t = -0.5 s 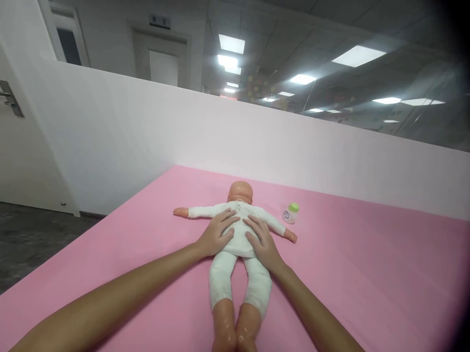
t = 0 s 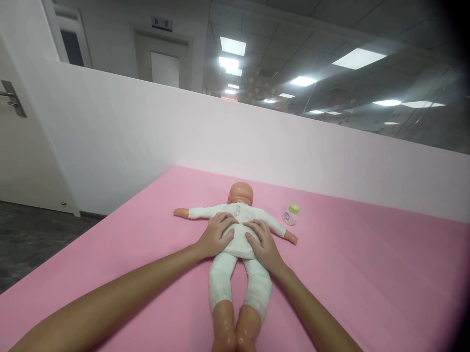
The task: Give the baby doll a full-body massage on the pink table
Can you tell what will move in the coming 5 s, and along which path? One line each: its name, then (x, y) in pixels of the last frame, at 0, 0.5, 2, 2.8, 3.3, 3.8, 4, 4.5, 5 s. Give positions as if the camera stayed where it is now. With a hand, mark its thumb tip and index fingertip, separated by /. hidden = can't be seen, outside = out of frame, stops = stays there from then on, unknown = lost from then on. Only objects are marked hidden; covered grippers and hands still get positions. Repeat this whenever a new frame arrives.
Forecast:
left hand: (233, 230)/(241, 224) (232, 229)/(236, 229) (232, 230)/(240, 221) (231, 228)/(232, 230) (231, 229)/(233, 230) (232, 230)/(241, 216) (232, 229)/(241, 217) (232, 230)/(237, 227) (232, 230)/(239, 226)

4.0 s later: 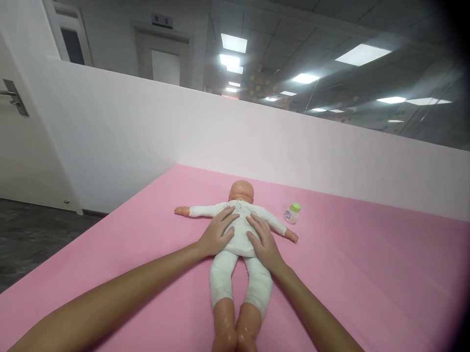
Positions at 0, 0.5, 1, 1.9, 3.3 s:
left hand: (233, 228)/(241, 215) (232, 228)/(238, 225) (232, 228)/(239, 225) (229, 222)/(226, 219) (240, 227)/(234, 204)
right hand: (249, 232)/(246, 218) (250, 232)/(246, 227) (250, 232)/(246, 228) (250, 232)/(247, 221) (250, 187)/(241, 195)

